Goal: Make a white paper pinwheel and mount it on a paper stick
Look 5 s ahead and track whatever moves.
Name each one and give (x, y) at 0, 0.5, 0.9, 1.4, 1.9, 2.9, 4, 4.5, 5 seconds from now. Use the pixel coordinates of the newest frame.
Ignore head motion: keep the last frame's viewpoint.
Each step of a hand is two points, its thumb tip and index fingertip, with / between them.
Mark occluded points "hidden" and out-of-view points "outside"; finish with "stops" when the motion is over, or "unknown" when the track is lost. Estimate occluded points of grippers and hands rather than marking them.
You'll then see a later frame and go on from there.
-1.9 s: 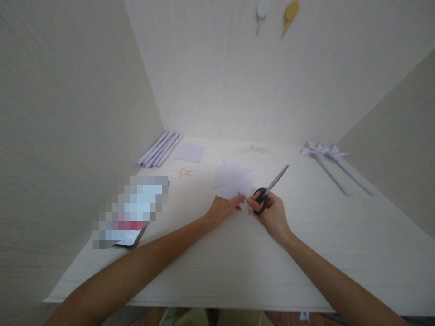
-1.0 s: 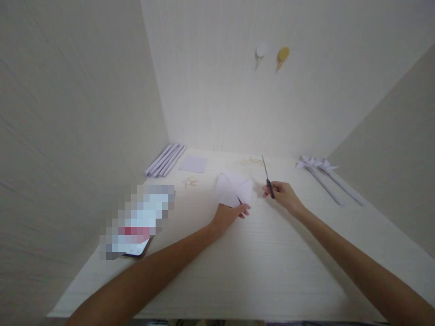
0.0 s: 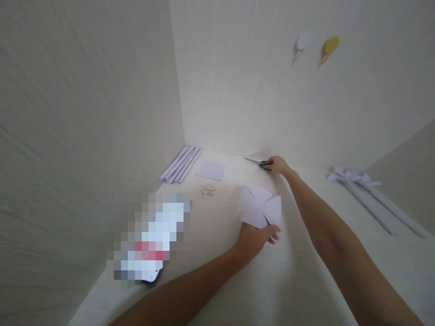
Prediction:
white paper square with diagonal cuts: (259, 207) (260, 207) (260, 206) (269, 210) (274, 216) (272, 214) (274, 215) (277, 211) (277, 217)
left hand: (279, 227)/(278, 232) (279, 227)/(280, 231) (280, 225)/(279, 230) (288, 235)/(283, 238) (270, 213)/(265, 211) (269, 211)/(263, 210) (270, 213)/(264, 211) (269, 213)/(266, 212) (284, 230)/(276, 220)

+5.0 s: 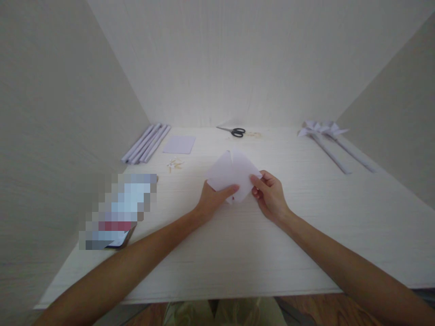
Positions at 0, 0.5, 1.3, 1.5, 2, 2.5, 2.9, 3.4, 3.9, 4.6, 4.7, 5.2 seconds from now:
left hand: (238, 185)/(234, 178) (234, 180)/(229, 173) (232, 179)/(227, 171) (231, 178)/(226, 170) (233, 179)/(228, 170) (236, 182)/(232, 172) (234, 181)/(231, 174) stops
right hand: (251, 176)/(254, 180) (232, 196)/(237, 202) (234, 198)/(233, 203) (235, 200)/(234, 202) (230, 198)/(236, 201) (230, 199)/(233, 203) (228, 203)/(233, 206) (233, 197)/(233, 198) stops

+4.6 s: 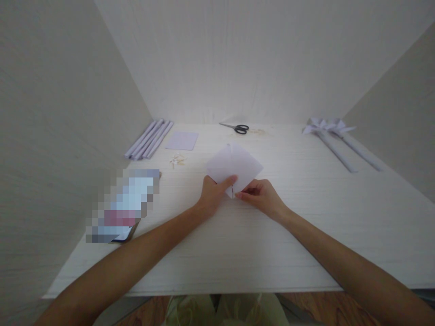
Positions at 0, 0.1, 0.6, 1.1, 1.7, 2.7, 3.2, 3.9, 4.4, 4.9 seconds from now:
left hand: (235, 177)/(233, 172) (235, 177)/(233, 173) (236, 177)/(233, 173) (236, 176)/(234, 173) (236, 176)/(233, 172) (237, 176)/(234, 174) (239, 178)/(235, 173) (236, 174)/(233, 172) (227, 168)/(226, 167) (231, 172)/(230, 170)
right hand: (236, 195)/(239, 196) (236, 197)/(238, 196) (237, 196)/(237, 197) (237, 195)/(237, 197) (235, 196)/(236, 195) (234, 193)/(236, 198) (234, 195)/(235, 198) (236, 191)/(239, 194) (241, 184)/(241, 183) (239, 187)/(239, 184)

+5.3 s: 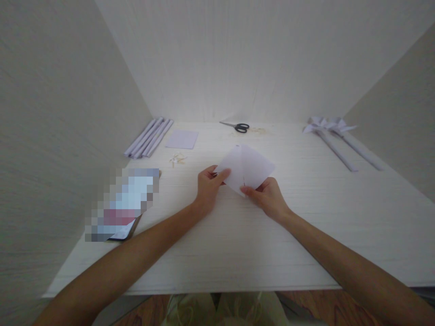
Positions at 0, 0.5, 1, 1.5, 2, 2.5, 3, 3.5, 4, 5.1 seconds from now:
white paper square with diagonal cuts: (244, 168) (242, 164) (234, 167) (226, 163) stops
left hand: (231, 170)/(229, 170) (234, 173)/(234, 173) (242, 180)/(236, 168) (237, 175)/(233, 170) (239, 175)/(235, 173) (237, 174)/(233, 170) (237, 175)/(232, 171) (237, 175)/(233, 171) (240, 176)/(236, 173) (240, 177)/(236, 174)
right hand: (241, 187)/(240, 184) (250, 177)/(252, 176) (256, 171)/(257, 175) (246, 184)/(250, 184) (240, 186)/(240, 189) (239, 189)/(239, 188) (240, 188)/(239, 190) (240, 188)/(240, 190) (241, 188)/(243, 192) (238, 188)/(238, 190)

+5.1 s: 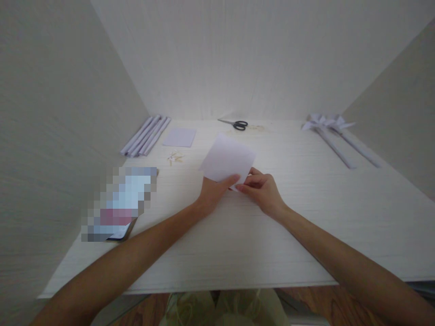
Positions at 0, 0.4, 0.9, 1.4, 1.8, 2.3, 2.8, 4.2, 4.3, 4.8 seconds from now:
left hand: (239, 174)/(234, 171) (239, 175)/(235, 171) (240, 175)/(235, 177) (227, 166)/(226, 167) (241, 179)/(235, 169) (234, 171)/(229, 168) (234, 172)/(228, 169) (236, 172)/(231, 171) (232, 169)/(229, 166) (227, 165)/(225, 165)
right hand: (236, 186)/(237, 188) (234, 188)/(239, 190) (236, 186)/(234, 188) (247, 173)/(251, 178) (253, 167)/(257, 175) (236, 186)/(238, 187) (237, 187)/(239, 189) (244, 182)/(240, 179) (245, 183)/(240, 181) (241, 183)/(240, 181)

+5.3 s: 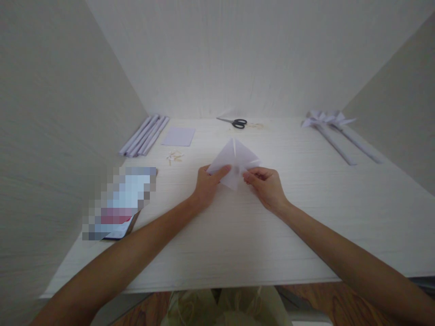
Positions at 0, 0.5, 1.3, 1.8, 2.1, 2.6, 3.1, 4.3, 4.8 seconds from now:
white paper square with diagonal cuts: (233, 163) (237, 166) (237, 167) (237, 167) (235, 166) (241, 165) (241, 166) (232, 170) (234, 173)
left hand: (231, 167)/(229, 168) (234, 169)/(232, 171) (235, 171)/(233, 172) (238, 173)/(232, 174) (237, 172)/(232, 172) (239, 172)/(235, 170) (241, 172)/(239, 170) (232, 174)/(231, 169) (235, 179)/(233, 173)
right hand: (242, 174)/(243, 177) (240, 175)/(243, 178) (241, 175)/(243, 179) (240, 175)/(243, 180) (241, 175)/(251, 176) (247, 172)/(264, 162) (247, 172)/(264, 163) (253, 180)/(250, 176) (250, 179)/(252, 180)

